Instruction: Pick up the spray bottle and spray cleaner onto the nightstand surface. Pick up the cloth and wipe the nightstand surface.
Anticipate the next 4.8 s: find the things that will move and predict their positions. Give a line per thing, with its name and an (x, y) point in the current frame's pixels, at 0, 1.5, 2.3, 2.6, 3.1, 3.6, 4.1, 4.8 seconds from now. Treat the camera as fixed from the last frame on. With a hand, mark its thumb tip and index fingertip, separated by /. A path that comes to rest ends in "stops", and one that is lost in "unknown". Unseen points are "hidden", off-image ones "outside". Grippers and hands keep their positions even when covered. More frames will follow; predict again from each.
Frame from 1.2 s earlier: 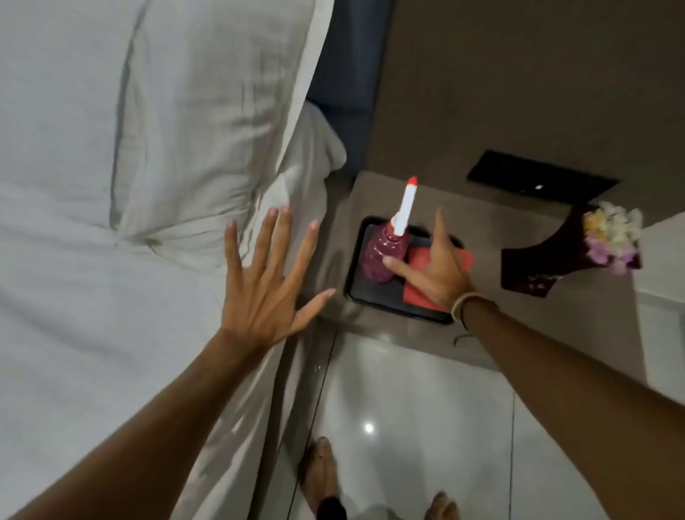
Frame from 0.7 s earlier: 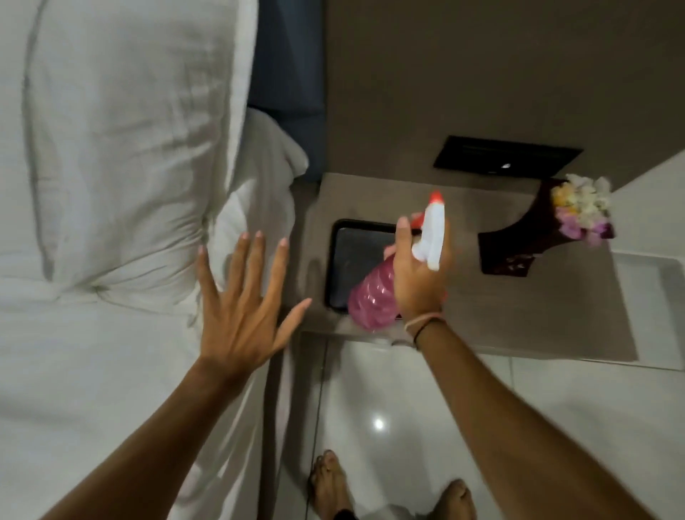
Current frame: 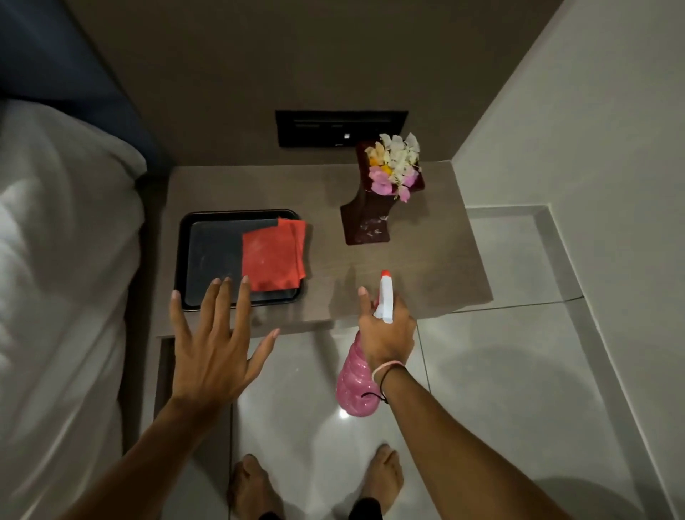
pink spray bottle with white trigger head: (364, 357) (189, 221) stops
folded red cloth: (274, 255) (274, 255) (276, 259) (325, 287) (388, 308) (390, 305) (418, 194) (372, 255)
left hand: (270, 331)/(236, 282) (173, 324)/(145, 283) (265, 267)/(255, 258) (305, 289)/(305, 257) (414, 199)/(423, 152) (399, 191)/(421, 160) (397, 132)/(414, 112) (408, 139)/(415, 115)
right hand: (363, 288)/(373, 305) (228, 252)/(246, 203) (290, 266)/(294, 252) (326, 286)/(326, 272) (397, 301)/(393, 288) (396, 297)/(395, 289) (398, 210)/(436, 183) (365, 261)/(368, 233)

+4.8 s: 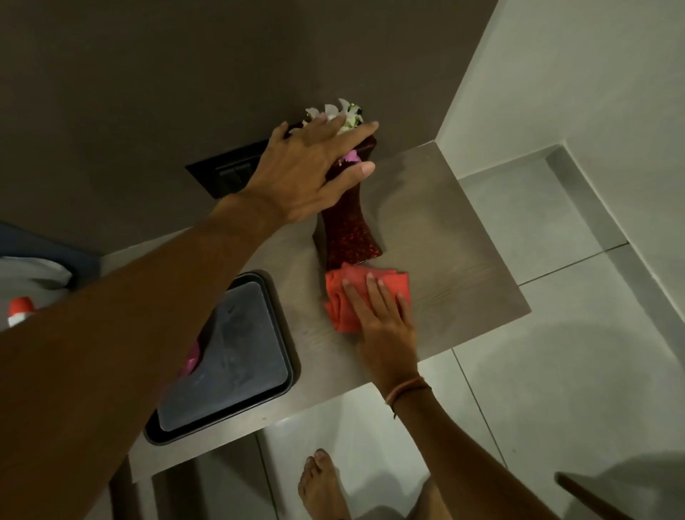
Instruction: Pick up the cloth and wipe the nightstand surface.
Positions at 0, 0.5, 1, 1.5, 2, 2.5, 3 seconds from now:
folded red cloth: (367, 297) (353, 236) (365, 299) (355, 270) (406, 336) (319, 356) (238, 333)
left hand: (368, 165)/(369, 121) (369, 161)/(369, 121) (370, 167)/(373, 124) (369, 172)/(373, 124) (387, 241)/(398, 189) (262, 324)/(278, 317) (226, 343)/(215, 326)
right hand: (360, 316)/(353, 281) (335, 262)/(348, 221) (349, 322)/(351, 287) (333, 294)/(349, 256) (411, 332)/(416, 301) (332, 350)/(325, 320) (274, 335)/(281, 299)

